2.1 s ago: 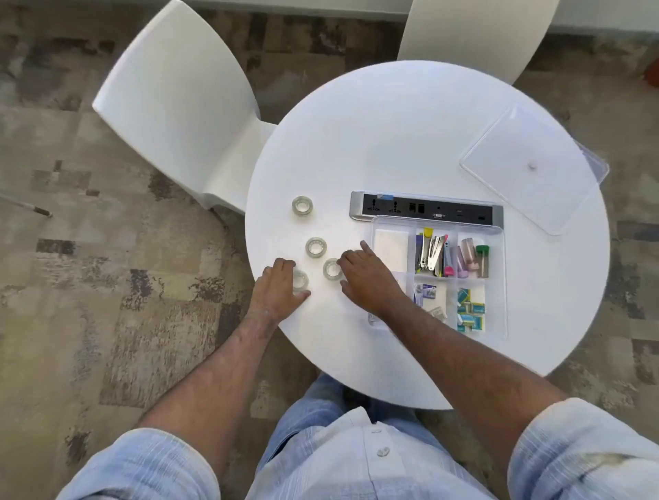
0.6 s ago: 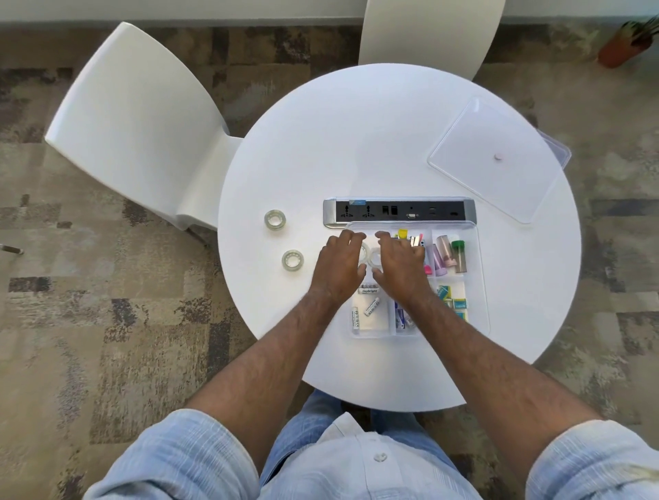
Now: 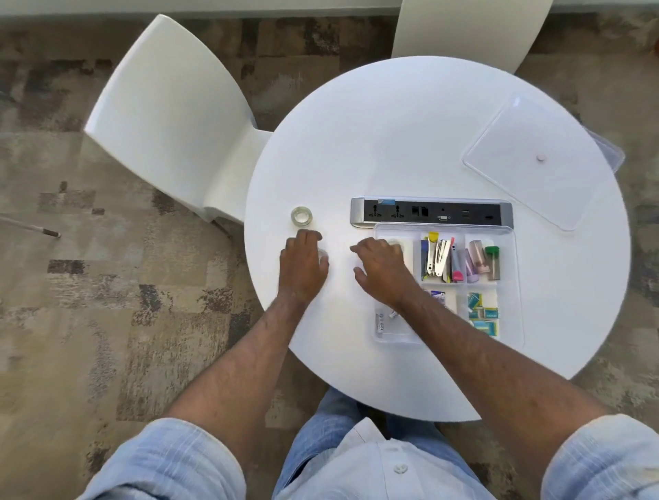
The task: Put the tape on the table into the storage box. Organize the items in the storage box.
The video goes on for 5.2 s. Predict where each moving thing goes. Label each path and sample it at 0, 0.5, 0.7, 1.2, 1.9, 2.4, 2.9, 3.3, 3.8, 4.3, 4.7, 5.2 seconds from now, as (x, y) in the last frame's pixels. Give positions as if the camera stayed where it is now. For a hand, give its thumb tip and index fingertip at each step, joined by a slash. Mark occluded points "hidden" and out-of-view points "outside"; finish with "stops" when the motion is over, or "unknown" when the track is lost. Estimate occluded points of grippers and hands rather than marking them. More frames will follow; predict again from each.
clear tape roll: (301, 216) hidden hidden hidden (364, 267) (402, 263) (398, 268) (396, 268) (396, 266) (394, 267) stops
left hand: (320, 259)/(315, 240) (298, 235)/(307, 201) (295, 240)/(306, 212) (280, 262)/(291, 247) (368, 278)/(360, 253) (404, 274)/(398, 249) (352, 278)/(340, 256) (341, 284)/(324, 254) (348, 273)/(326, 245) stops
right hand: (356, 269)/(353, 251) (327, 280)/(310, 247) (331, 279)/(308, 252) (345, 279)/(327, 270) (390, 262)/(391, 233) (411, 255)/(412, 230) (402, 264)/(405, 261) (402, 272)/(395, 265) (403, 275)/(399, 265) (406, 280)/(398, 267) (413, 278)/(402, 267) (412, 276)/(397, 270)

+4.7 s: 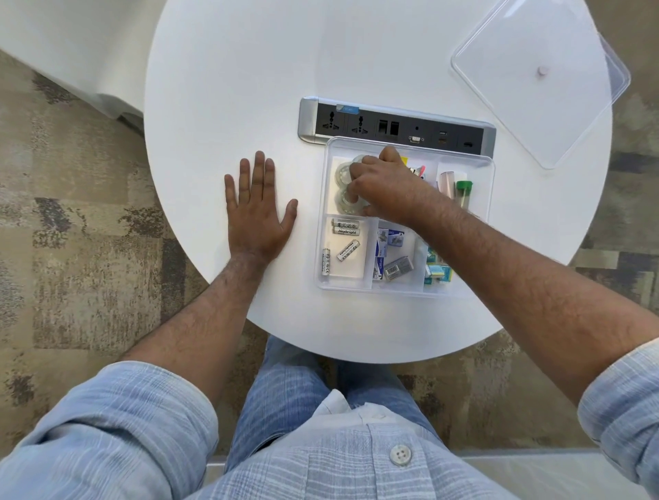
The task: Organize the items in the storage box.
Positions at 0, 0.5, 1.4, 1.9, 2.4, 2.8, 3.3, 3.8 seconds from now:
clear tape roll: (360, 163) (360, 163) (360, 163) (360, 163) (360, 163) (358, 170) (355, 169) (342, 174)
right hand: (370, 214)/(359, 199) (370, 212)/(352, 203) (362, 210)/(345, 205) (358, 214)/(341, 206) (368, 199)/(343, 198) (362, 180)/(375, 170) (364, 182)/(368, 173) (362, 187)/(357, 175)

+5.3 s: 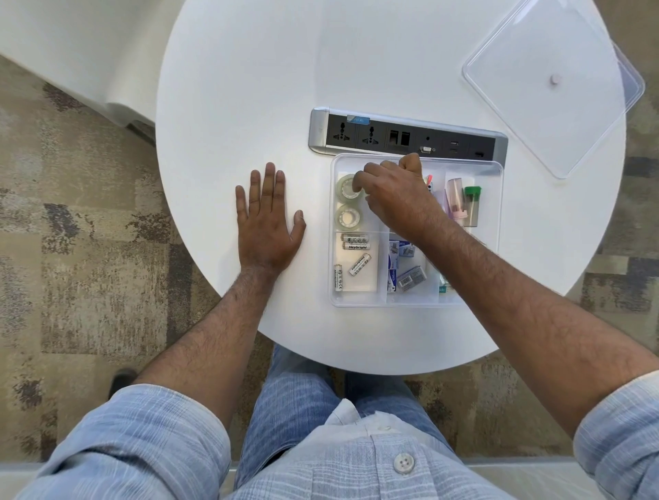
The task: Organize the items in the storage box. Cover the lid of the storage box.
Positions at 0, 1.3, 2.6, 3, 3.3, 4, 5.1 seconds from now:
clear plastic storage box lid: (555, 79) (555, 79) (561, 82) (571, 85) (596, 64) (543, 117) (418, 244)
left hand: (293, 212)/(272, 173) (397, 98)/(387, 67) (483, 66)/(489, 32) (480, 81)/(494, 42) (487, 61)/(510, 27) (415, 75)/(429, 56) (327, 212)/(325, 202)
right hand: (379, 197)/(364, 189) (503, 179)/(522, 154) (576, 166)/(594, 159) (586, 179)/(602, 170) (619, 168)/(640, 154) (634, 184)/(621, 170) (525, 246)/(520, 229)

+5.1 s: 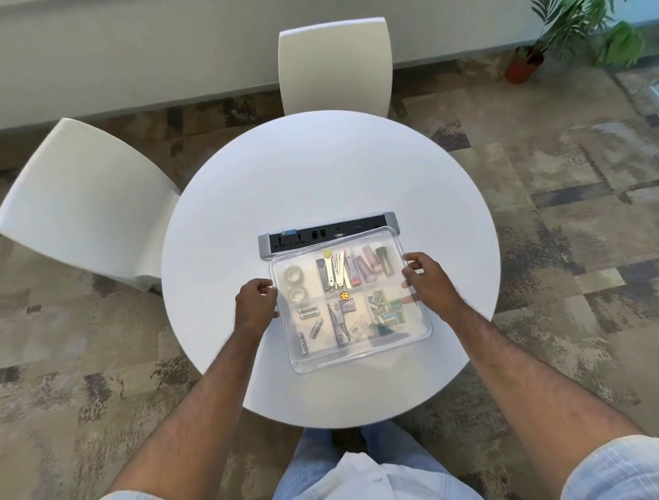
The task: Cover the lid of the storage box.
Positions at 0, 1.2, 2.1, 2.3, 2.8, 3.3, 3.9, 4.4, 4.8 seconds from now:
left hand: (271, 292)/(271, 286) (272, 282)/(275, 254) (275, 279)/(274, 253) (277, 281)/(271, 261) (287, 331)/(281, 320) (289, 349)/(288, 344) (307, 356)/(291, 341) (337, 348)/(281, 310) (354, 344)/(294, 299)
right hand: (407, 271)/(403, 262) (398, 269)/(398, 243) (383, 259)/(386, 234) (389, 269)/(395, 239) (411, 312)/(416, 302) (417, 319)/(421, 323) (401, 332)/(416, 320) (385, 338)/(413, 283) (377, 340)/(398, 270)

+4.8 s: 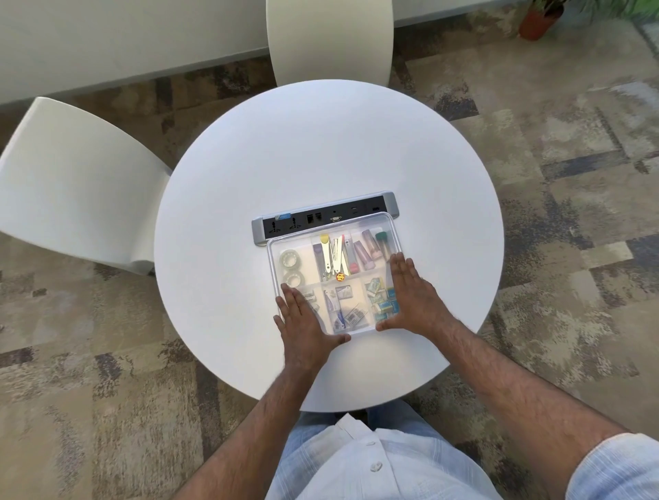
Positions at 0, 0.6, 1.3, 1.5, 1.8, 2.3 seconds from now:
left hand: (351, 333)/(288, 288) (339, 307)/(287, 272) (326, 247)/(317, 221) (318, 247)/(302, 221) (290, 281)/(262, 265) (291, 287)/(270, 259)
right hand: (374, 328)/(396, 256) (367, 295)/(393, 240) (330, 244)/(329, 218) (339, 243)/(342, 214) (383, 270)/(398, 241) (378, 270)/(389, 238)

